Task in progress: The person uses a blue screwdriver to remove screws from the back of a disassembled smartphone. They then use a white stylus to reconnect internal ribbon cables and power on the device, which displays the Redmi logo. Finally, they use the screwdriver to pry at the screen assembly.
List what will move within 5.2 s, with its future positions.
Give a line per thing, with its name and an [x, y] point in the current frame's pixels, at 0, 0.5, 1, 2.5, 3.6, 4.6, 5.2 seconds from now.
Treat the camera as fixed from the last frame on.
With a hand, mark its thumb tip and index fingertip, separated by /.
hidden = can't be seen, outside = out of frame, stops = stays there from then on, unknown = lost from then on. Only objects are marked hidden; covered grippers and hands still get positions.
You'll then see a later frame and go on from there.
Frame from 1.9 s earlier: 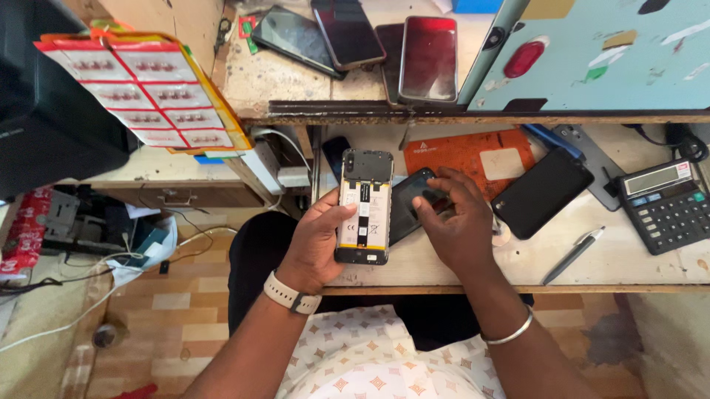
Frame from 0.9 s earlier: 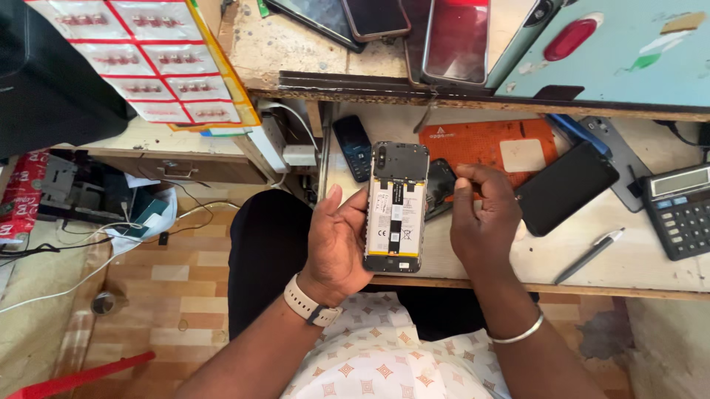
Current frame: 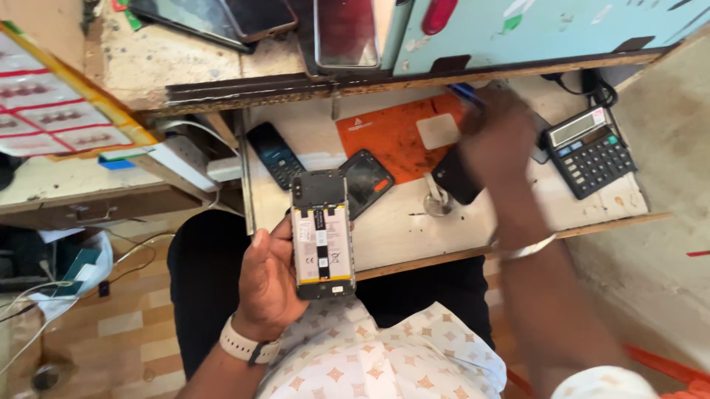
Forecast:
disassembled smartphone with exposed battery: [323, 234] [317, 237] [316, 240] [314, 244] stops
blue electric screwdriver: [467, 94] [469, 113] [402, 183] [321, 191] [337, 187] [353, 178] [348, 177]
left hand: [258, 228]/[326, 208] [255, 228]/[321, 207] [246, 225]/[322, 199] [258, 233]/[326, 199] [286, 221]/[334, 207] stops
right hand: [474, 109]/[478, 96] [478, 122]/[476, 108] [432, 183]/[463, 120] [350, 197]/[370, 158] [365, 193]/[386, 148] [376, 186]/[402, 143] [370, 184]/[389, 144]

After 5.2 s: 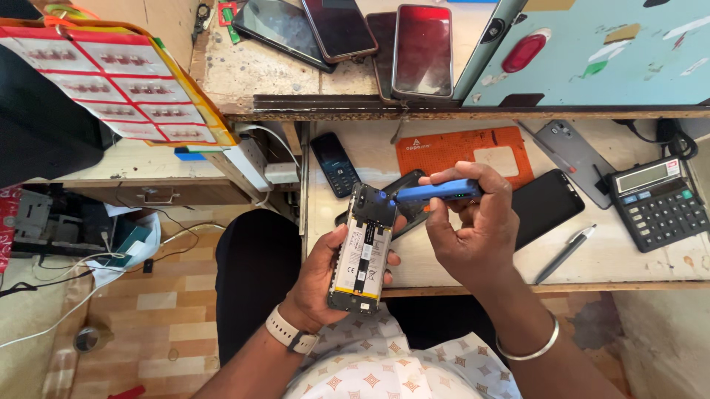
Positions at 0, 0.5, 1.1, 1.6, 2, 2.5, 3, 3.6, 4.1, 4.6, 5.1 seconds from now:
blue electric screwdriver: [435, 192] [436, 193] [442, 194] [442, 214] [429, 214] [427, 214] [423, 215] [425, 213] [424, 215] [445, 216] [437, 214]
right hand: [433, 201]/[460, 165] [434, 203]/[463, 167] [440, 205]/[473, 173] [440, 226]/[480, 195] [425, 228]/[462, 189] [426, 228]/[462, 190] [420, 226]/[453, 189] [421, 227]/[455, 187] [421, 228]/[453, 189] [440, 229]/[478, 191] [433, 228]/[470, 190]

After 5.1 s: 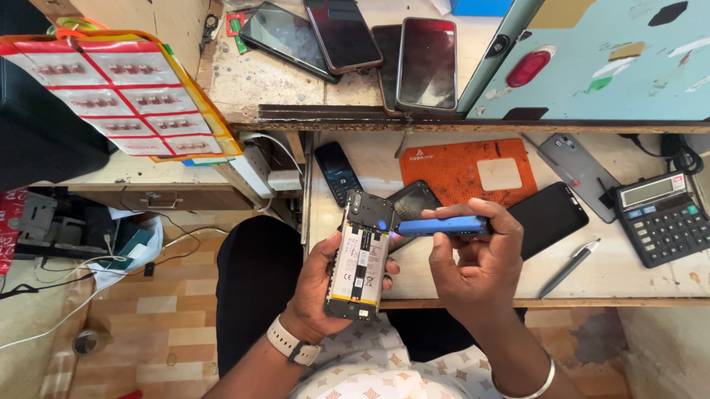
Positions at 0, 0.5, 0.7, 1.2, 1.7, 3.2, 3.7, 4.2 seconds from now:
blue electric screwdriver: [440, 226] [432, 224] [432, 222] [433, 222] [442, 223] [408, 217] stops
right hand: [436, 240]/[473, 203] [430, 237]/[461, 200] [429, 235]/[461, 198] [430, 237]/[462, 198] [437, 235]/[473, 198] [404, 229]/[430, 189] stops

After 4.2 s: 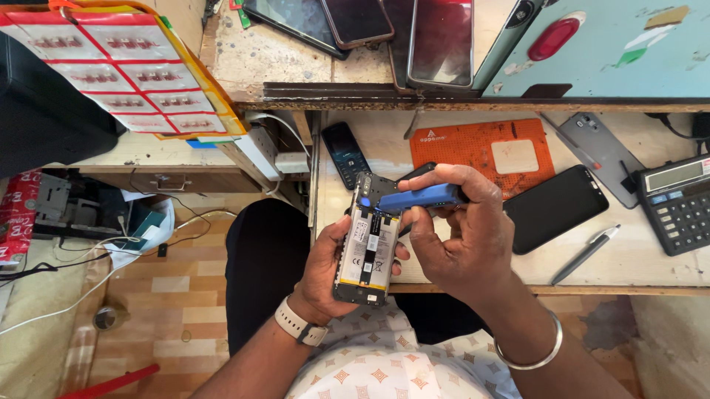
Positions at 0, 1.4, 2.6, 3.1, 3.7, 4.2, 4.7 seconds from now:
blue electric screwdriver: [418, 198] [418, 195] [413, 195] [414, 196] [472, 199] [494, 195] [499, 192]
right hand: [412, 211]/[443, 168] [409, 209]/[444, 167] [409, 209]/[439, 166] [412, 208]/[445, 167] [471, 208]/[511, 179] [484, 226]/[496, 214] unknown

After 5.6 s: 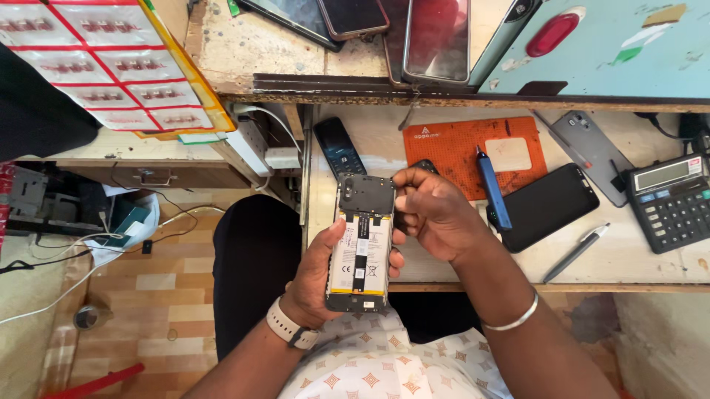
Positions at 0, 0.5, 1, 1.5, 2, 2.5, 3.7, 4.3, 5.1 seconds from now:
blue electric screwdriver: [493, 191] [493, 191] [491, 184] [514, 165] [522, 153] [458, 191] [445, 184] [445, 184] [474, 193]
left hand: [337, 217]/[390, 224] [334, 213]/[385, 215] [333, 212]/[385, 216] [336, 213]/[388, 219] [338, 213]/[388, 213] [336, 214]/[396, 217] [344, 215]/[399, 218] [343, 215]/[398, 217] [336, 210]/[396, 209]
right hand: [402, 200]/[397, 182] [413, 190]/[403, 183] [479, 204]/[499, 178] [514, 165]/[531, 157] [511, 158]/[552, 121] [448, 205]/[494, 166] [438, 198]/[473, 161] [438, 198]/[473, 159] [463, 206]/[502, 171]

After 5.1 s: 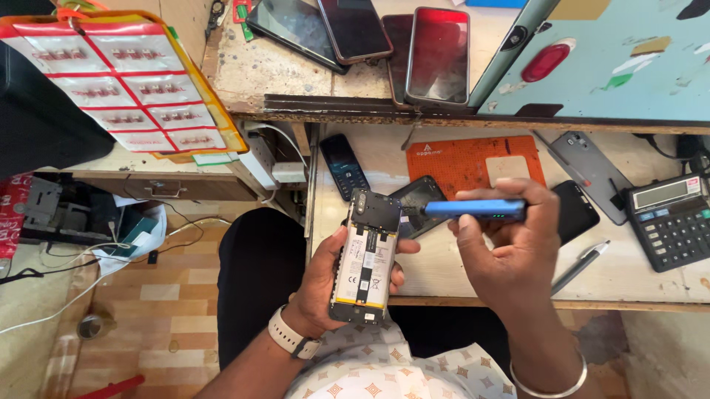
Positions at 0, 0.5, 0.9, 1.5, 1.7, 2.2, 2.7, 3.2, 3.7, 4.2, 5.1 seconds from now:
blue electric screwdriver: [473, 208] [475, 216] [467, 213] [466, 209] [463, 209] [459, 207] [458, 205] [460, 205] [456, 222] [455, 207] [475, 211]
right hand: [463, 220]/[500, 187] [469, 230]/[508, 198] [461, 225]/[500, 191] [459, 221]/[496, 189] [456, 222]/[493, 190] [453, 217]/[486, 189] [452, 216]/[485, 186] [454, 216]/[486, 185] [454, 231]/[482, 198] [449, 218]/[484, 187] [464, 221]/[499, 190]

